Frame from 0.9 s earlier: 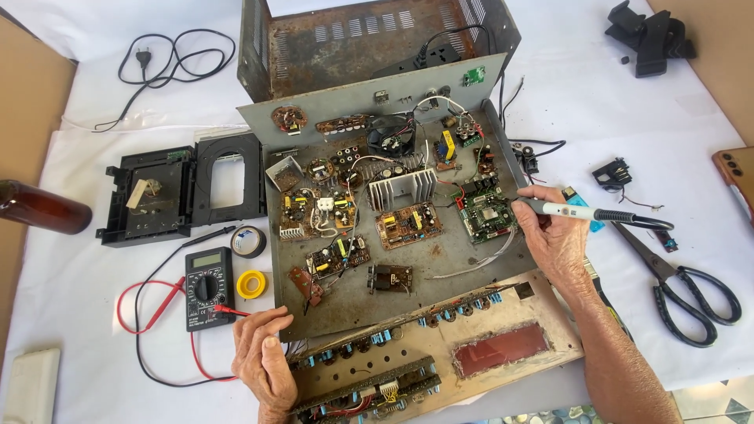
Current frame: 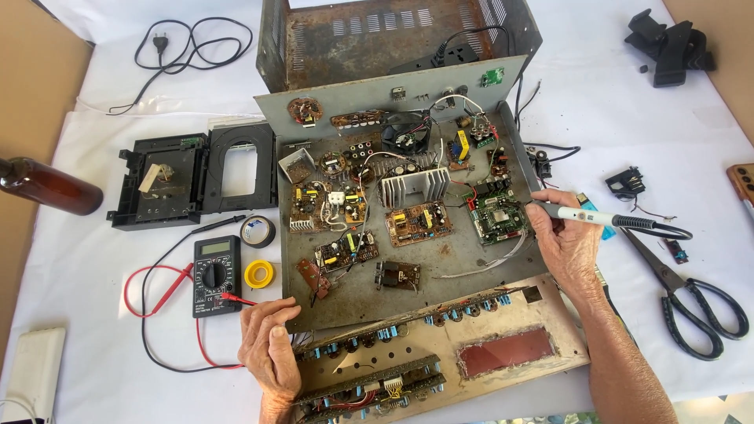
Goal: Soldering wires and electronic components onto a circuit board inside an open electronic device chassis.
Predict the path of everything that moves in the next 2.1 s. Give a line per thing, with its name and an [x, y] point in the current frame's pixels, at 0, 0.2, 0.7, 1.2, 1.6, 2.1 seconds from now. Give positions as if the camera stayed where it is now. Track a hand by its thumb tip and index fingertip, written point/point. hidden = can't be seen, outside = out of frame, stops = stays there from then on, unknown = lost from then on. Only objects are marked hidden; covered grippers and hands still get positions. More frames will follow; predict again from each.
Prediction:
left hand: [273, 328]/[299, 311] [274, 328]/[300, 311] [274, 330]/[299, 313] [275, 329]/[300, 314] [273, 326]/[298, 312] [375, 271]/[372, 239]

